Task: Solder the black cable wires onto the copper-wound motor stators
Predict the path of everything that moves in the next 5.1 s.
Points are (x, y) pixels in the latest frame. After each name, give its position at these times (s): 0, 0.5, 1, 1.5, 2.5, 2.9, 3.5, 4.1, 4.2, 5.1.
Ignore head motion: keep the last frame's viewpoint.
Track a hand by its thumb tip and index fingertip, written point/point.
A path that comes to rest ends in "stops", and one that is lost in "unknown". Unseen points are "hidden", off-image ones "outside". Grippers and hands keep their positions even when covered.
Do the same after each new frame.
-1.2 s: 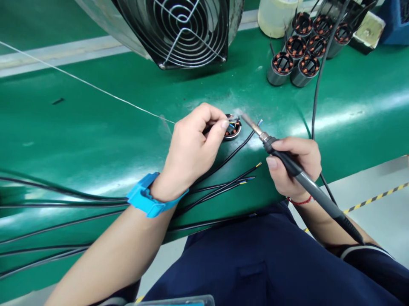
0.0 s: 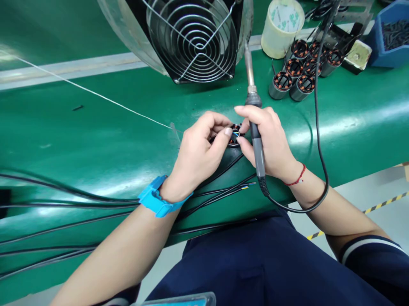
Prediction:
soldering iron: (256, 136) (266, 125) (272, 125) (270, 125) (305, 167) (304, 167) (304, 167) (293, 149) (290, 136) (267, 132)
black cable with colored wire ends: (105, 199) (105, 200) (109, 201) (102, 200) (117, 191) (120, 190) (120, 190) (117, 194) (115, 195) (92, 197)
thin silver solder wire: (115, 103) (115, 93) (122, 87) (121, 100) (139, 107) (143, 111) (142, 111) (138, 109) (136, 109) (119, 106)
left hand: (226, 130)/(230, 131) (228, 127)/(228, 132) (231, 131)/(235, 139) (224, 130)/(226, 133) (225, 132)/(229, 139) (225, 132)/(229, 139) (225, 133)/(229, 138) (225, 131)/(228, 138) (225, 131)/(228, 138) (225, 134)/(225, 139)
right hand: (238, 137)/(228, 110) (238, 130)/(241, 95) (238, 124)/(245, 97) (241, 125)/(243, 99) (275, 157)/(268, 151) (275, 157)/(265, 154) (271, 158)/(264, 154) (263, 147)/(265, 120) (264, 133)/(262, 96) (239, 140)/(239, 115)

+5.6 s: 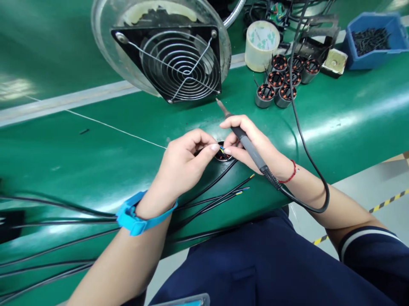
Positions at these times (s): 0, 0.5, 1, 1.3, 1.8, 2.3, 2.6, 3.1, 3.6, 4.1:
soldering iron: (247, 143) (244, 140) (238, 144) (239, 154) (246, 146) (246, 137) (231, 152) (241, 144) (241, 145) (238, 147)
copper-wound motor stator: (223, 151) (222, 149) (223, 154) (224, 173) (229, 164) (225, 151) (219, 147) (215, 147) (215, 150) (215, 150)
black cable with colored wire ends: (93, 212) (94, 213) (88, 215) (82, 213) (82, 213) (81, 214) (79, 213) (80, 217) (89, 217) (87, 218)
thin silver solder wire: (115, 129) (110, 131) (108, 124) (113, 120) (106, 117) (99, 120) (89, 113) (88, 123) (97, 135) (99, 131)
left hand: (217, 146)/(215, 150) (214, 143)/(212, 147) (215, 149)/(216, 153) (215, 158)/(216, 163) (212, 156)/(214, 159) (207, 146)/(209, 150) (200, 140)/(201, 150) (203, 141)/(201, 157) (206, 141)/(205, 156) (210, 142)/(210, 154)
right hand: (224, 151)/(221, 129) (227, 148)/(223, 124) (225, 153)/(216, 130) (221, 163)/(207, 143) (222, 157)/(219, 133) (228, 150)/(223, 122) (221, 153)/(206, 139) (226, 147)/(217, 128) (222, 150)/(220, 129) (218, 150)/(216, 131)

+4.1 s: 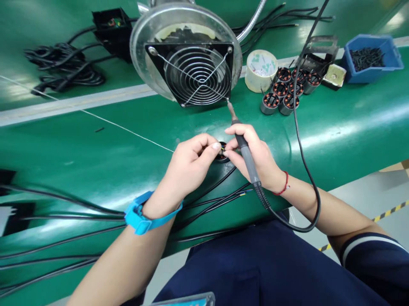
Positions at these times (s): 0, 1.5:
soldering iron: (245, 150) (276, 141)
copper-wound motor stator: (222, 152) (171, 111)
black cable with colored wire ends: (102, 210) (149, 196)
thin silver solder wire: (125, 129) outside
left hand: (219, 144)/(218, 155) (115, 98)/(127, 101)
right hand: (226, 152)/(225, 134) (258, 138)/(258, 122)

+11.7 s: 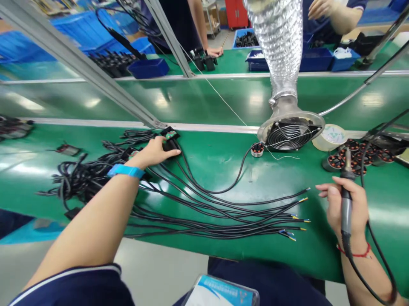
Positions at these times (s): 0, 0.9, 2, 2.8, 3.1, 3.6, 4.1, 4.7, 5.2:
soldering iron: (346, 201) (349, 208) (319, 209) (350, 167) (309, 177) (370, 213) (319, 185) (325, 191) (307, 199)
copper-wound motor stator: hidden hidden hidden (333, 162) (325, 171) (310, 189) (301, 187) (293, 195) (285, 196)
thin silver solder wire: (230, 107) (230, 107) (231, 147) (216, 144) (217, 145) (217, 145) (212, 146) (224, 144) (220, 157)
right hand: (328, 188)/(330, 179) (331, 191)/(334, 182) (311, 198)/(305, 187) (350, 167)/(341, 159) (312, 172)/(305, 169) (350, 206)/(346, 191) (303, 187)/(305, 172) (306, 185)/(308, 176) (289, 196)/(291, 186)

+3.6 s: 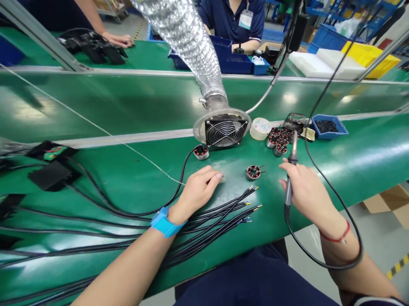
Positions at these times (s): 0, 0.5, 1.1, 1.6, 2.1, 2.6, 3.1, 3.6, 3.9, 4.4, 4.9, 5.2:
soldering iron: (291, 177) (260, 168) (263, 171) (251, 183) (258, 175) (254, 185) (262, 174) (270, 178) (276, 177) (275, 178) (261, 183) (260, 190)
copper-wound motor stator: (254, 173) (247, 174) (241, 183) (234, 186) (235, 186) (236, 186) (239, 176) stops
black cable with colored wire ends: (238, 199) (238, 199) (238, 199) (238, 199) (238, 199) (238, 199) (235, 199) (241, 186) (241, 181) (240, 186) (231, 191) (230, 193)
thin silver solder wire: (141, 156) (130, 158) (148, 153) (148, 169) stops
left hand: (221, 173)/(224, 179) (227, 179)/(229, 173) (231, 186)/(231, 193) (222, 186)/(220, 193) (223, 188)/(220, 194) (226, 189)/(224, 193) (226, 202)/(226, 202) (232, 191)/(232, 192) (228, 186)/(226, 188) (232, 188)/(229, 191) (238, 188)/(233, 196) (238, 191)/(235, 199)
right hand: (281, 176)/(276, 167) (250, 174)/(248, 161) (249, 171)/(250, 163) (238, 186)/(238, 176) (242, 174)/(242, 163) (235, 193)/(241, 172) (244, 180)/(252, 160) (257, 174)/(260, 164) (259, 171)/(264, 159) (254, 179)/(260, 164) (241, 188)/(245, 169) (240, 191)/(248, 176)

